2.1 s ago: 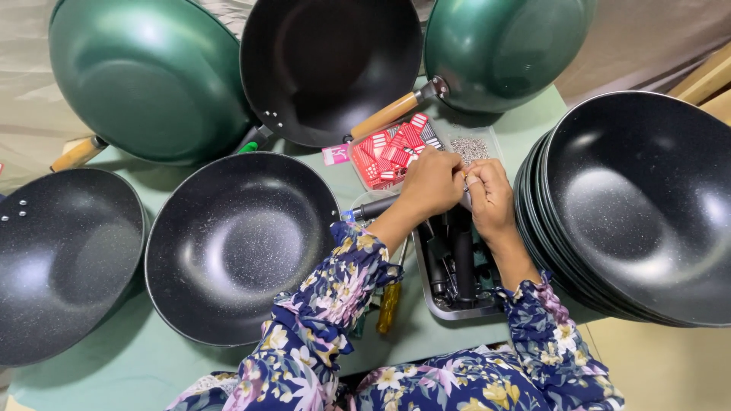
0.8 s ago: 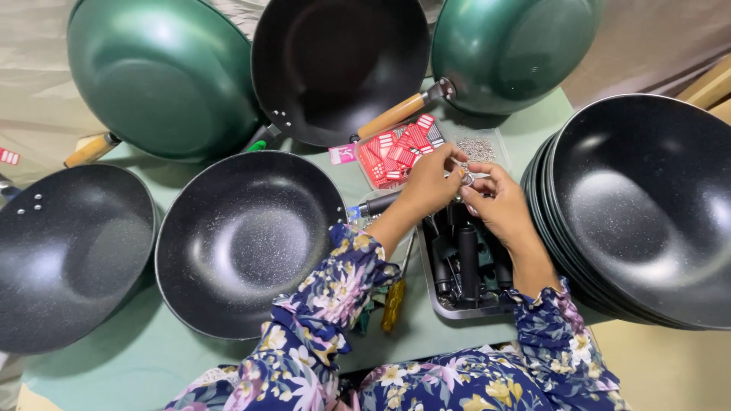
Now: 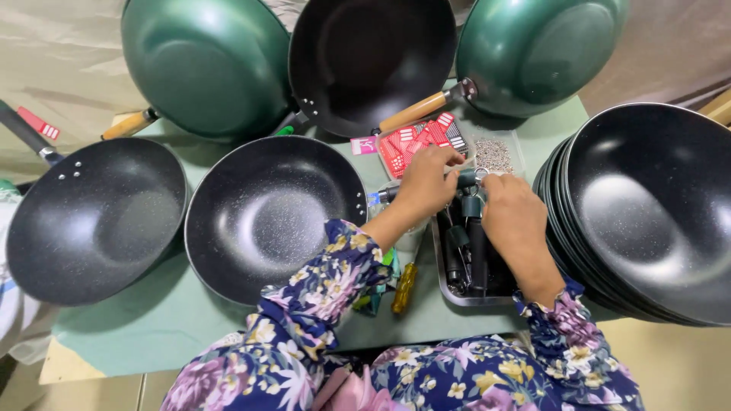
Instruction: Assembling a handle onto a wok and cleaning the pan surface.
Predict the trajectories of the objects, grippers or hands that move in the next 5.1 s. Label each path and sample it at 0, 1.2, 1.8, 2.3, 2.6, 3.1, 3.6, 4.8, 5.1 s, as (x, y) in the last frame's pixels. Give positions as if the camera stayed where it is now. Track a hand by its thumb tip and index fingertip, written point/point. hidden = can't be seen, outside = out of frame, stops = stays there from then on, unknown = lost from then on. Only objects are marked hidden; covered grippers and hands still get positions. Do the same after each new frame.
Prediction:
green wok with speckled black interior and black-green handle: (275, 219) (275, 219) (288, 215) stops
green patterned cleaning cloth: (378, 285) (384, 276) (291, 187) (295, 180) (273, 224) (343, 203) (272, 160) (346, 152) (316, 139)
left hand: (456, 173)/(462, 164) (369, 262)/(351, 236) (288, 213)/(283, 198) (297, 190)/(298, 184) (274, 225)/(272, 225) (333, 231)/(346, 196) (266, 157)/(263, 150) (357, 172)/(347, 147) (311, 148)/(310, 131)
right hand: (494, 199)/(488, 184) (387, 254)/(381, 234) (418, 211)/(406, 188) (419, 207)/(405, 186) (416, 207)/(403, 188) stops

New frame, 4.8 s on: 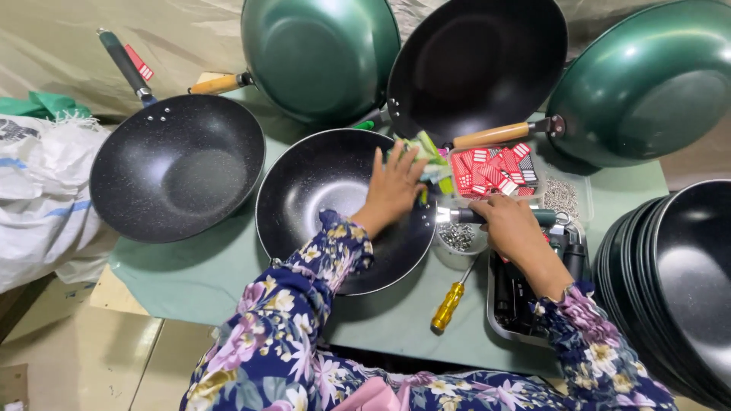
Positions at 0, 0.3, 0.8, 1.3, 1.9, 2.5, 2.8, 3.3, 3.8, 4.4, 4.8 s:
green patterned cleaning cloth: (425, 162) (395, 142) (316, 145) (344, 262) (374, 180) (383, 260) (419, 209) (325, 183) (392, 243) (316, 200) (383, 256)
left hand: (429, 183)/(426, 157) (386, 149)/(390, 133) (310, 149)/(310, 148) (338, 274)/(327, 268) (369, 203)/(371, 178) (379, 276)/(380, 269) (421, 234)/(419, 210) (334, 195)/(325, 187) (391, 262)/(388, 248) (324, 208)/(321, 202) (370, 262)/(373, 249)

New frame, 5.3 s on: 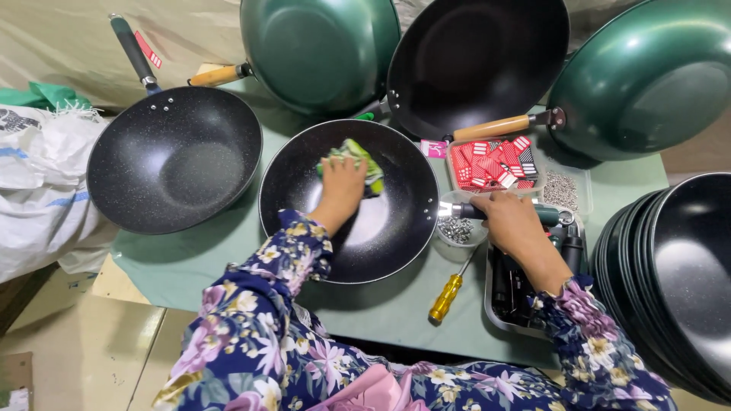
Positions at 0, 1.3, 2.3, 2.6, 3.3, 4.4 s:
green patterned cleaning cloth: (355, 166) (366, 137) (406, 238) (392, 187) (385, 253) (380, 260)
left hand: (356, 171)/(363, 161) (380, 131)/(385, 117) (395, 256)/(406, 236) (385, 196)/(395, 186) (369, 268)/(376, 254) (361, 270)/(375, 256)

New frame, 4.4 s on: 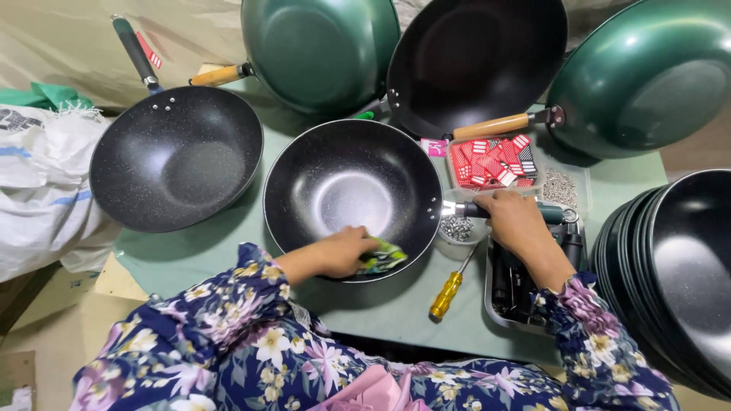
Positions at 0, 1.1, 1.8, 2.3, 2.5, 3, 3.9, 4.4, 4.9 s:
green wok with speckled black interior and black-green handle: (353, 201) (350, 199) (347, 199) (344, 199) (346, 199) (341, 196) stops
green patterned cleaning cloth: (382, 256) (357, 225) (454, 201) (450, 208) (457, 208) (478, 199) (508, 186) (513, 182) (553, 178)
red hang tag with white stripes: hidden hidden hidden (512, 248) (512, 248) (533, 227) (541, 210) hidden hidden
left hand: (363, 266)/(377, 252) (342, 230)/(350, 222) (446, 213)/(453, 195) (442, 218)/(442, 207) (442, 209)/(442, 209) (465, 200)/(474, 195) (497, 186)/(499, 175) (504, 188)/(505, 169) (534, 178)/(552, 164)
right hand: (491, 223)/(478, 203) (489, 223)/(478, 201) (486, 224)/(477, 205) (524, 235)/(531, 209) (527, 233)/(539, 210) (590, 179)/(586, 173) (611, 169)/(604, 161) (610, 167)/(603, 159) (611, 166)/(612, 154)

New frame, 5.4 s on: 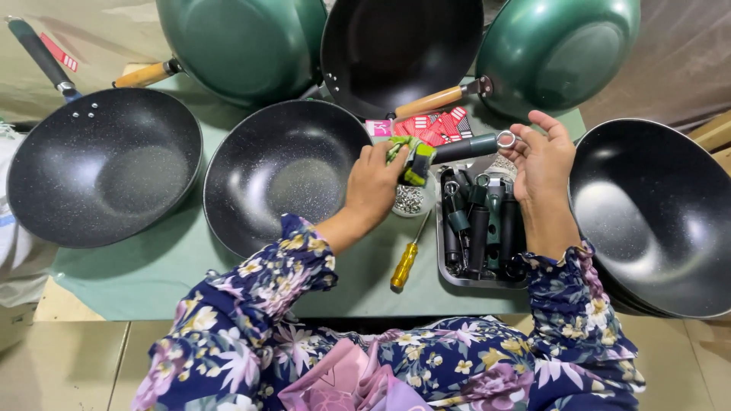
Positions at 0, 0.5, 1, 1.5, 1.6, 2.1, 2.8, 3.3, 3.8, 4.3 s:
green wok with speckled black interior and black-green handle: (290, 183) (290, 182) (290, 183) (289, 183) (288, 185) (289, 184) (291, 185) (298, 196) (296, 193) (308, 167)
green patterned cleaning cloth: (412, 159) (502, 135) (409, 158) (464, 145) (487, 139) (422, 154) (364, 219) (377, 228) (375, 201) (345, 86)
left hand: (396, 162)/(404, 150) (489, 136)/(503, 122) (400, 159)/(404, 148) (450, 143)/(458, 132) (475, 139)/(482, 128) (412, 154)/(418, 142) (350, 233)/(350, 224) (357, 245)/(358, 241) (352, 217)/(351, 213) (327, 120)/(319, 110)
right hand: (526, 129)/(535, 116) (527, 134)/(534, 114) (525, 132)/(533, 116) (524, 131)/(532, 114) (524, 132)/(530, 115) (521, 132)/(531, 115) (502, 148)/(517, 123) (481, 171)/(463, 148) (441, 180)/(431, 162) (428, 179)/(436, 161)

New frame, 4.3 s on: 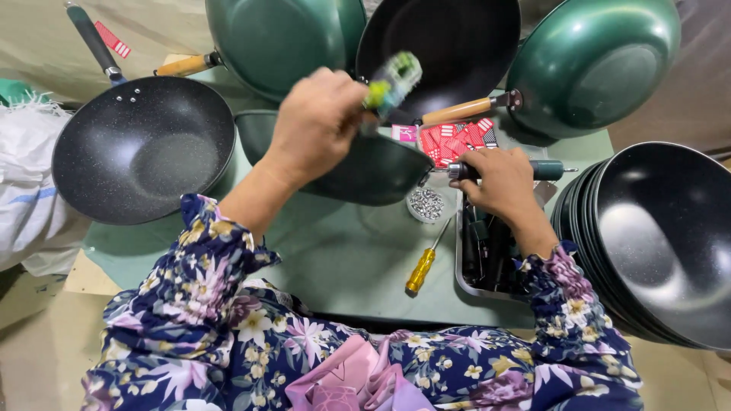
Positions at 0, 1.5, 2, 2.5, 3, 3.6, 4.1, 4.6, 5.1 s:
green wok with speckled black interior and black-green handle: (337, 163) (344, 173) (346, 178) (343, 195) stops
green patterned cleaning cloth: (391, 85) (327, 91) (270, 179) (290, 217) (378, 217) (361, 119) (289, 149) (322, 209) (409, 163)
left hand: (369, 116)/(364, 105) (319, 101)/(319, 95) (284, 194)/(263, 181) (310, 255)/(280, 211) (376, 261)/(385, 223) (381, 130)/(370, 127) (283, 162)/(281, 151) (326, 245)/(321, 206) (408, 185)/(409, 167)
right hand: (454, 184)/(464, 167) (433, 199)/(444, 190) (432, 200)/(445, 198) (430, 209)/(444, 210) (431, 208)/(446, 209) (434, 206)/(447, 204) (432, 206)/(446, 204) (431, 205)/(446, 204) (432, 205)/(447, 197)

